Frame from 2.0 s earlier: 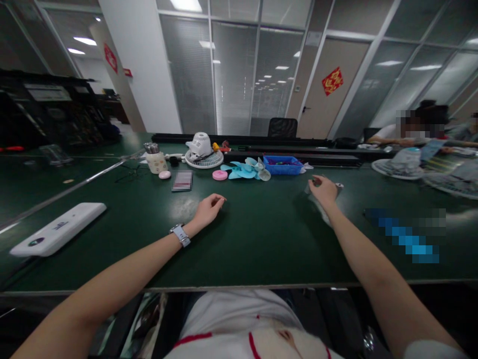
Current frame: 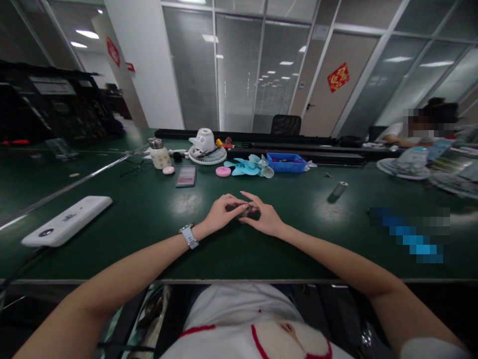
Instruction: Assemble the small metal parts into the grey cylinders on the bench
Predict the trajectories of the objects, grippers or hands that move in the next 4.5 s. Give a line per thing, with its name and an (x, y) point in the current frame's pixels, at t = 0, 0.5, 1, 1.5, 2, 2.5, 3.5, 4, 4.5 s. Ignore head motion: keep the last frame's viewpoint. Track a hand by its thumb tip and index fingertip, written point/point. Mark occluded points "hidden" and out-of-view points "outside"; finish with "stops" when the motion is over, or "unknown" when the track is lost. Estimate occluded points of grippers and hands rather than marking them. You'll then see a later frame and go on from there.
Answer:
small grey metal cylinder: (251, 209) (251, 206) (314, 183) (312, 183) (312, 183) (312, 183) (316, 184) (315, 183) (310, 184)
tiny metal part: hidden (238, 205) (235, 211) (235, 211) (244, 209) (313, 172) hidden hidden hidden
left hand: (246, 207)/(248, 204) (237, 205)/(238, 204) (231, 199)/(232, 199) (220, 197)/(227, 199) (222, 198)/(228, 200) stops
right hand: (242, 221)/(242, 192) (247, 214)/(250, 186) (308, 183)/(319, 171) (258, 204)/(251, 191) (251, 211)/(243, 209) (314, 172)/(315, 166) (308, 184)/(315, 176) (308, 185)/(316, 177) (303, 186)/(312, 179)

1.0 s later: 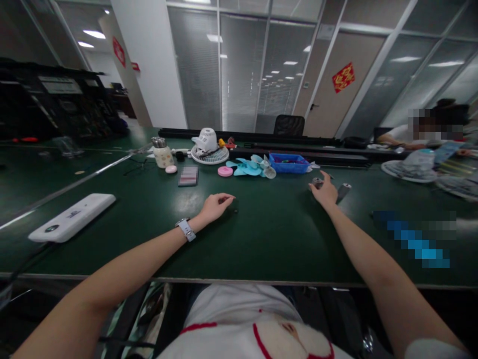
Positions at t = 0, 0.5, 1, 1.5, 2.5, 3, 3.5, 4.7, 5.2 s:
small grey metal cylinder: (317, 183) (315, 184) (315, 184) (315, 184) (318, 185) (317, 184) (312, 185) (267, 194) (315, 183)
tiny metal part: (236, 210) (236, 210) (245, 208) (315, 172) hidden hidden hidden (240, 215) (238, 214)
left hand: (232, 198)/(234, 199) (221, 197)/(228, 199) (223, 198)/(229, 200) (223, 198)/(230, 200) (224, 198)/(230, 201) (223, 199)/(231, 201) (226, 199)/(232, 200) (239, 214)/(239, 213) (227, 194)/(230, 195)
right hand: (310, 183)/(321, 172) (259, 204)/(252, 191) (252, 211)/(245, 209) (317, 172)/(318, 167) (310, 185)/(317, 177) (311, 186)/(319, 178) (305, 186)/(314, 179) (262, 200)/(268, 181) (309, 185)/(320, 177)

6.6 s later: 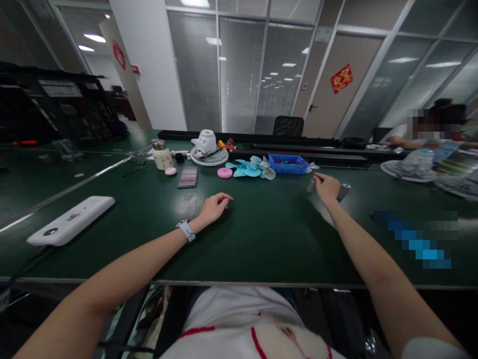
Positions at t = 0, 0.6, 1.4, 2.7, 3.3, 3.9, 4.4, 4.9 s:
small grey metal cylinder: (312, 185) (316, 184) (247, 207) (313, 183) stops
tiny metal part: hidden hidden hidden (236, 213) (275, 190) (309, 170) hidden hidden
left hand: (228, 199)/(232, 199) (229, 200)/(232, 200) (244, 206)/(241, 206) (233, 199)/(234, 202) stops
right hand: (316, 177)/(315, 174) (310, 184)/(315, 178) (243, 217)/(241, 195) (307, 184)/(317, 173) (244, 224)/(231, 216) (312, 174)/(308, 168) (316, 177)/(312, 173) (314, 179)/(313, 176)

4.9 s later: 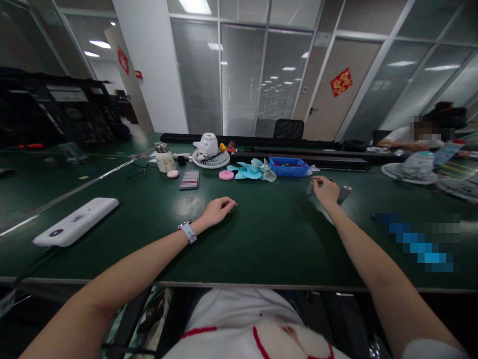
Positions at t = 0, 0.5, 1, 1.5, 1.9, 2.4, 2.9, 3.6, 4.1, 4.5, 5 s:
small grey metal cylinder: (311, 187) (315, 185) (300, 185) (250, 212) (250, 212) (295, 181) (310, 186) stops
tiny metal part: hidden hidden hidden hidden (242, 203) (237, 214) (237, 214) (254, 202) (314, 177) hidden hidden
left hand: (234, 203)/(236, 206) (235, 203)/(236, 206) (238, 203)/(237, 203) (249, 210)/(249, 207) (240, 204)/(240, 204) (234, 203)/(236, 203) (224, 201)/(229, 207) stops
right hand: (315, 181)/(313, 178) (310, 184)/(313, 177) (294, 187)/(298, 177) (245, 222)/(242, 198) (246, 220)/(245, 196) (288, 185)/(297, 168) (302, 184)/(316, 170) (260, 204)/(253, 203) (317, 179)/(316, 176) (316, 179)/(313, 176) (310, 183)/(312, 177)

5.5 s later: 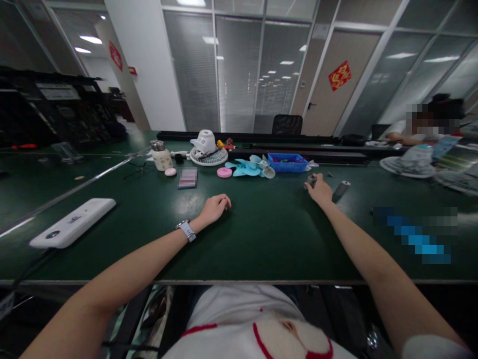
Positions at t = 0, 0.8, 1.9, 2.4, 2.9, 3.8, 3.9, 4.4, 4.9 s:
small grey metal cylinder: (311, 181) (260, 198) (302, 179) (304, 180) (306, 182) stops
tiny metal part: hidden hidden (238, 211) (236, 212) (267, 196) (309, 172) (309, 172) hidden hidden
left hand: (225, 201)/(230, 207) (241, 203)/(243, 196) (238, 210)/(238, 210) (230, 195)/(232, 201) stops
right hand: (307, 183)/(314, 176) (257, 204)/(261, 182) (295, 181)/(304, 168) (296, 181)/(309, 166) (239, 225)/(231, 221) (312, 173)/(311, 172) (313, 173)/(311, 172) (311, 175)/(310, 173) (304, 181)/(311, 175)

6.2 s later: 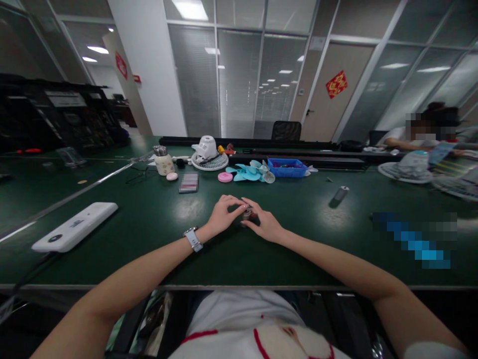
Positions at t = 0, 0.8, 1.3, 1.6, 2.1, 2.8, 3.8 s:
small grey metal cylinder: (247, 213) (313, 184) stops
tiny metal part: hidden (234, 213) (234, 213) (249, 202) (273, 186) hidden hidden
left hand: (245, 206)/(246, 205) (230, 201)/(232, 204) (221, 201)/(227, 200) (222, 202)/(228, 202) stops
right hand: (244, 223)/(243, 197) (308, 185)/(318, 176) (258, 207)/(254, 193) (239, 229)/(228, 220) (279, 190)/(273, 186) (318, 179)/(316, 175) (309, 186)/(318, 180)

